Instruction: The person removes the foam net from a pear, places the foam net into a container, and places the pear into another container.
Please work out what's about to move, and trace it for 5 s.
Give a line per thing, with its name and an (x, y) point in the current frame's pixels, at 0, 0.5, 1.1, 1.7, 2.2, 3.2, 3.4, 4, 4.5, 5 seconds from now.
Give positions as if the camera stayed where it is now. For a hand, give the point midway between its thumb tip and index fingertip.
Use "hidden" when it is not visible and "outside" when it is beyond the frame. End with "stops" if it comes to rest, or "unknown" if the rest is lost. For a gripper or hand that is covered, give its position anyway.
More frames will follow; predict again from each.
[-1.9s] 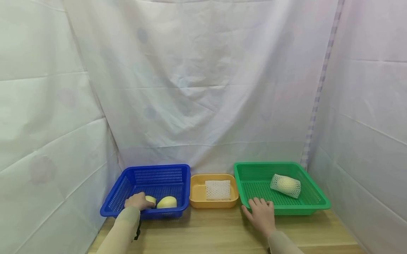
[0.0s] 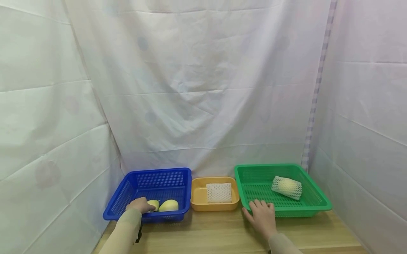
left hand: (149, 210) (149, 209) (171, 195) (187, 210) (187, 213) stops
right hand: (247, 211) (247, 211) (247, 211) (247, 210) (247, 210) (247, 208) (250, 206) (268, 185) (276, 178) (280, 182)

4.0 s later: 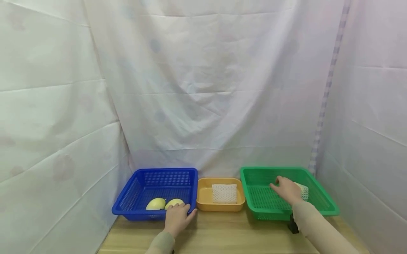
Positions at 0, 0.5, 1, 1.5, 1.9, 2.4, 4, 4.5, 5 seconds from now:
pale yellow pear: (296, 190) (292, 188) (292, 188) (292, 188) (292, 189) (292, 191) hidden (290, 197) (290, 197)
white foam net sleeve: (298, 190) (290, 190) (288, 188) (288, 188) (288, 189) (288, 192) hidden (285, 197) (285, 197)
right hand: (274, 187) (282, 181) (287, 186) (288, 186) (290, 189) (289, 191) unknown

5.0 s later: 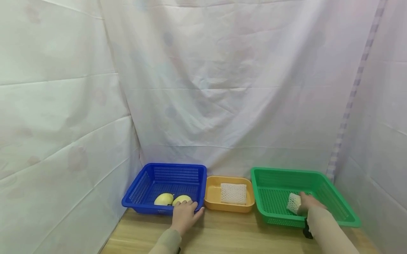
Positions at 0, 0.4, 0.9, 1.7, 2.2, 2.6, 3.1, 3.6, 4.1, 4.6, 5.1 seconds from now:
pale yellow pear: (303, 204) (304, 204) (300, 197) (295, 191) (289, 189) (286, 186) (279, 184) (273, 183) (269, 183) (266, 186) (261, 188)
white foam net sleeve: (298, 204) (298, 204) (296, 196) (291, 191) (285, 188) (282, 186) (275, 184) (268, 183) (265, 183) (261, 186) (257, 187)
right hand: (301, 205) (301, 205) (299, 198) (293, 193) (287, 190) (283, 187) (278, 185) (270, 183) (266, 183) (262, 187) (257, 188)

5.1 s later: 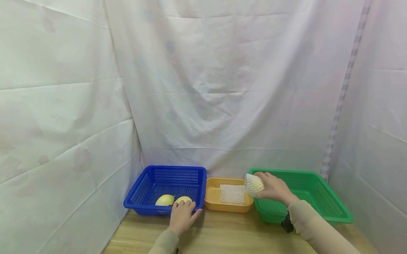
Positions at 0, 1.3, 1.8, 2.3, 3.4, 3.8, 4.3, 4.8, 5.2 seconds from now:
pale yellow pear: (259, 186) (249, 190) (245, 194) (241, 198) (238, 211) (236, 215) (236, 222) (234, 226) (233, 229)
white foam net sleeve: (256, 186) (245, 190) (242, 194) (238, 198) (234, 211) (233, 216) (233, 222) (231, 227) (230, 229)
right hand: (256, 186) (245, 192) (242, 195) (240, 199) (235, 212) (233, 217) (233, 223) (232, 229) (231, 230)

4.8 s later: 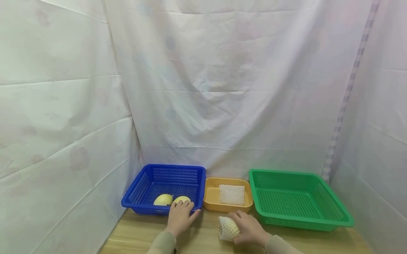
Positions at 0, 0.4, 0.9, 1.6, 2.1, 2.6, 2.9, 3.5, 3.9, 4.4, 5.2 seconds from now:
left hand: (197, 211) (197, 211) (197, 209) (211, 216) (220, 230) (220, 231) (221, 230) (227, 231) stops

